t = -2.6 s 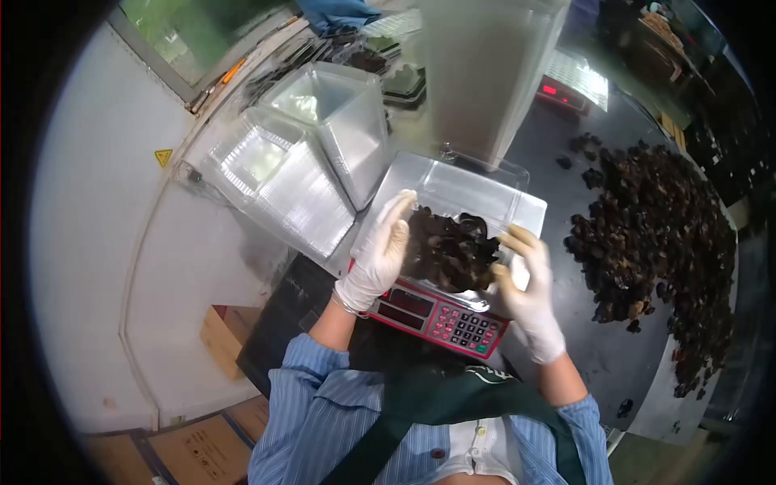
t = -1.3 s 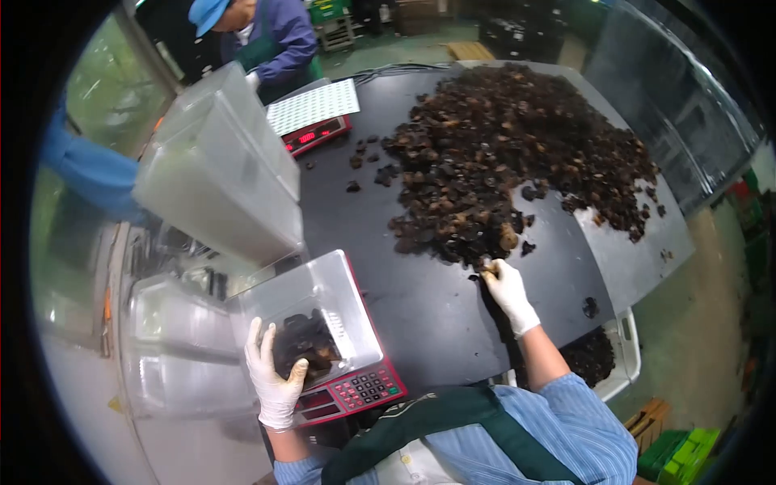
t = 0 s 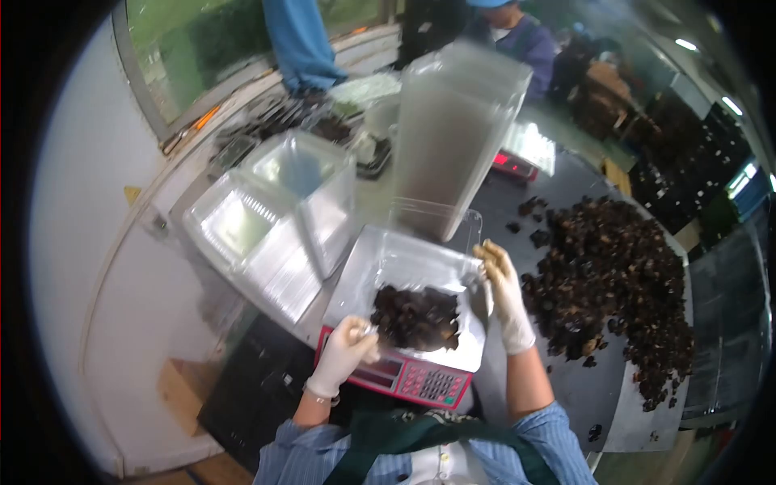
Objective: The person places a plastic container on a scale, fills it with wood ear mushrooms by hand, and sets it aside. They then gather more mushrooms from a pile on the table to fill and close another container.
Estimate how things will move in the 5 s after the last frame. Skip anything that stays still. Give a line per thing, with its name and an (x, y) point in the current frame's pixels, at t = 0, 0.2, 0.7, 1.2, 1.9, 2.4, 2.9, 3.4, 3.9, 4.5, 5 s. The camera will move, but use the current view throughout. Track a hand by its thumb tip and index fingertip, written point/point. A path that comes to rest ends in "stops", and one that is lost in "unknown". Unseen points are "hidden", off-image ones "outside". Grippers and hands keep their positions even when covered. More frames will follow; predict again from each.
clear plastic clamshell container: (420, 306) (419, 316) (428, 319) (457, 366) (237, 140) hidden hidden hidden hidden hidden hidden
clear plastic clamshell container: hidden hidden hidden hidden hidden (240, 207) (351, 264) (392, 299) (409, 304) stops
left hand: (374, 335)/(370, 329) (354, 328)/(367, 334) (384, 351)/(378, 340) (412, 354)/(429, 327) (243, 162)/(230, 157) (201, 194)/(194, 189) (330, 289)/(332, 249) (357, 325)/(353, 291) (538, 369)/(545, 350) (526, 388)/(536, 370) (520, 399)/(534, 376)
right hand: (484, 262)/(484, 244) (469, 344)/(475, 310) (472, 346)/(474, 332) (495, 338)/(504, 338) (498, 366)/(494, 358) (500, 376)/(494, 368) (487, 390)/(479, 381) (560, 371)/(555, 364) (554, 349)/(572, 330) (539, 400)/(545, 380) (536, 412)/(546, 384)

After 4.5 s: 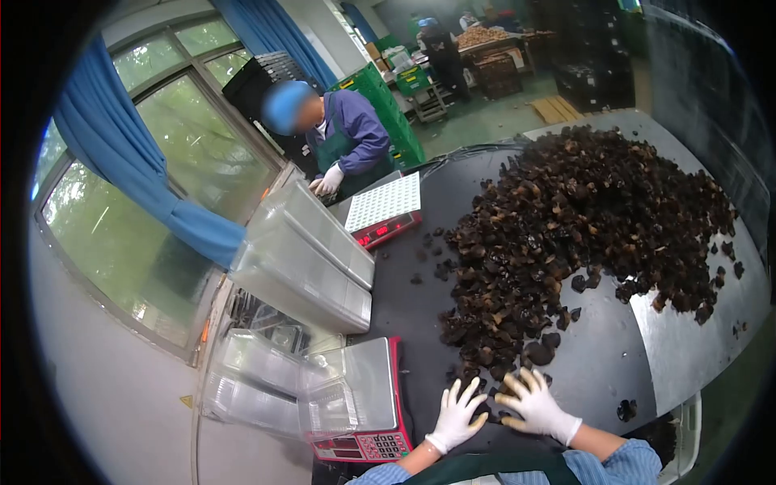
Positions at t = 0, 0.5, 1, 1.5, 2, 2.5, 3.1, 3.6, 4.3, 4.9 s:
small handful of wood ear mushrooms: hidden hidden hidden (473, 428) (495, 414) (490, 387) (345, 414) (337, 410) hidden hidden
handful of wood ear mushrooms: hidden hidden (528, 417) (528, 424) (549, 394) (558, 385) (532, 402) (411, 396) (333, 399) (336, 405)
left hand: (485, 415)/(486, 395) (489, 425)/(490, 399) (485, 441)/(487, 420) (482, 436)/(483, 411) (508, 416)/(509, 396) (493, 391)/(500, 382) (342, 417)/(345, 405) (335, 423)/(313, 392) (342, 425)/(336, 415) (307, 428)/(298, 424)
right hand: (504, 421)/(499, 400) (508, 433)/(500, 404) (525, 437)/(522, 411) (528, 442)/(518, 421) (541, 401)/(538, 372) (553, 379)/(555, 375) (537, 384)/(525, 384) (391, 385)/(389, 382) (317, 390)/(318, 389) (334, 376)/(335, 376)

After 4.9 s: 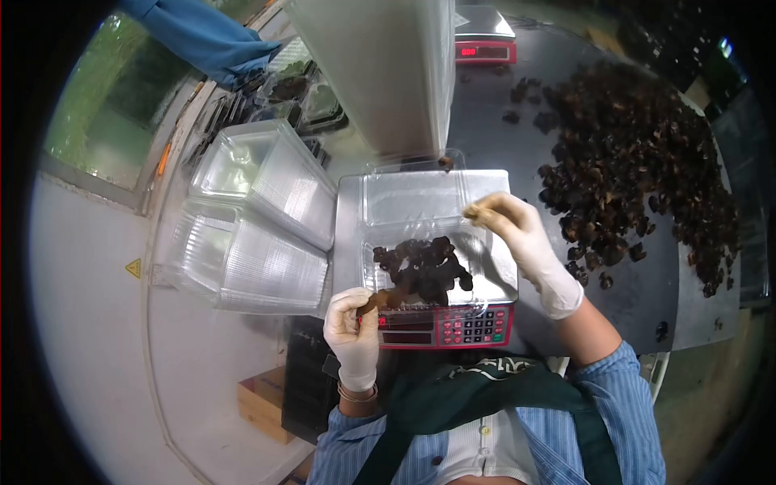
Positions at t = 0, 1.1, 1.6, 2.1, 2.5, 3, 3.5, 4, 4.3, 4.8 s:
small handful of wood ear mushrooms: hidden hidden hidden hidden hidden (575, 300) (576, 290) (480, 257) (427, 261) hidden
handful of wood ear mushrooms: hidden hidden hidden hidden (612, 287) (612, 280) (626, 272) (613, 270) (584, 246) (440, 265)
left hand: (374, 307)/(366, 302) (429, 167)/(436, 162) (512, 317)/(527, 287) (567, 270)/(562, 231) (569, 297)/(582, 290) (575, 327)/(584, 275) (579, 294)/(585, 279) (484, 251)/(478, 238) (423, 263)/(430, 240) (385, 258)/(389, 229)
right hand: (478, 214)/(469, 214) (649, 362)/(655, 355) (648, 313)/(649, 306) (653, 288)/(659, 271) (604, 317)/(604, 302) (606, 309)/(614, 264) (623, 283)/(628, 267) (623, 262)/(604, 256) (584, 235)/(570, 223) (456, 307)/(425, 258)

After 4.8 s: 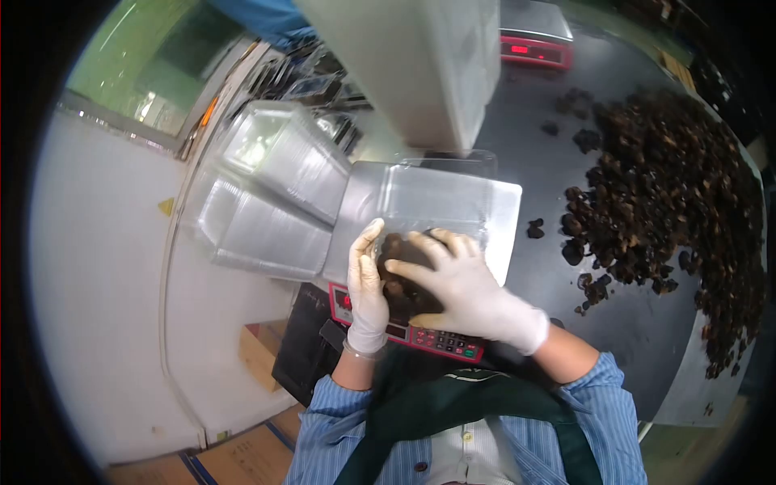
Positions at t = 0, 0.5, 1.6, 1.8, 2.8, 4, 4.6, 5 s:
clear plastic clamshell container: (430, 252) (428, 257) (436, 247) (436, 247) (433, 278) (392, 325) hidden hidden
clear plastic clamshell container: hidden hidden hidden hidden hidden hidden (228, 210) (207, 211)
handful of wood ear mushrooms: (410, 273) (421, 275) (421, 275) (421, 275) (425, 278) (384, 332) hidden hidden
left hand: (358, 254)/(375, 225) (317, 262)/(309, 233) (441, 299)/(443, 255) (447, 306)/(448, 254) (375, 311)/(381, 303) (335, 352)/(323, 294) (206, 199)/(198, 196) (181, 190)/(172, 192)
right hand: (419, 317)/(396, 263) (476, 299)/(462, 278) (508, 253)/(505, 248) (574, 249)/(571, 240) (499, 303)/(500, 270) (491, 349)/(479, 328) (530, 297)/(526, 288) (532, 317)/(525, 307)

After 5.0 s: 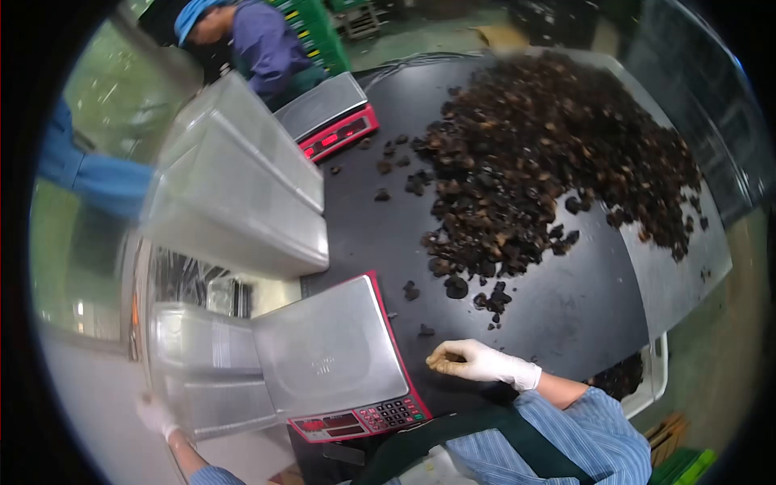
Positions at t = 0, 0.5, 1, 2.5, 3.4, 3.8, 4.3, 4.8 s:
clear plastic clamshell container: (176, 400) (174, 397) (250, 429) (316, 366) stops
small handful of wood ear mushrooms: hidden hidden hidden hidden hidden hidden (480, 330) (493, 278)
handful of wood ear mushrooms: hidden hidden hidden hidden hidden hidden (545, 299) (564, 309)
left hand: (148, 392)/(142, 395) (150, 388)/(146, 385) (220, 418)/(202, 411) (484, 350)/(479, 326) (493, 267)/(490, 265) (516, 255)/(518, 235) (491, 334)/(483, 318) (492, 279)/(498, 266)
right hand: (437, 366)/(430, 360) (457, 355)/(449, 349) (408, 296)/(405, 278) (547, 319)/(551, 284) (632, 311)/(633, 305) (625, 304)/(625, 296) (556, 292)/(556, 274) (574, 300)/(569, 286)

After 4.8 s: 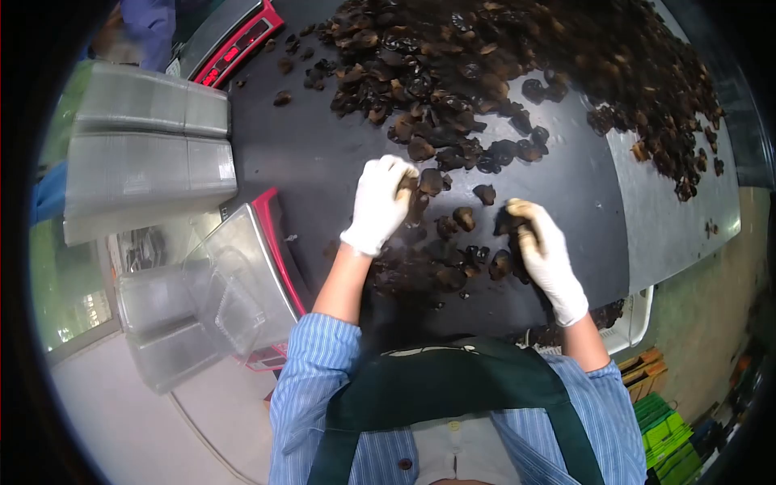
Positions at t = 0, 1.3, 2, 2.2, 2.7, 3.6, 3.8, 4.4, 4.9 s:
small handful of wood ear mushrooms: (405, 188) (246, 345) (212, 349) hidden hidden hidden hidden hidden hidden
handful of wood ear mushrooms: (514, 233) (473, 256) (233, 326) (233, 322) (233, 322) (233, 322) (233, 322) (233, 322) hidden
small handful of wood ear mushrooms: hidden hidden hidden hidden hidden (432, 191) (438, 206) (247, 349) (212, 338)
handful of wood ear mushrooms: hidden hidden hidden hidden (456, 254) (529, 238) (538, 248) (441, 230) (220, 328)
left hand: (405, 189)/(412, 172) (218, 331)/(220, 316) (200, 345)/(197, 324) (200, 345)/(197, 324) (350, 339)/(321, 300) (436, 200)/(427, 168) (446, 209)/(447, 180) (248, 342)/(239, 322) (205, 340)/(194, 323)
right hand: (522, 228)/(514, 207) (484, 242)/(467, 242) (220, 347)/(197, 328) (296, 293)/(279, 274) (472, 333)/(508, 287) (544, 213)/(536, 203) (554, 219)/(543, 208) (428, 196)/(418, 191) (221, 336)/(201, 321)

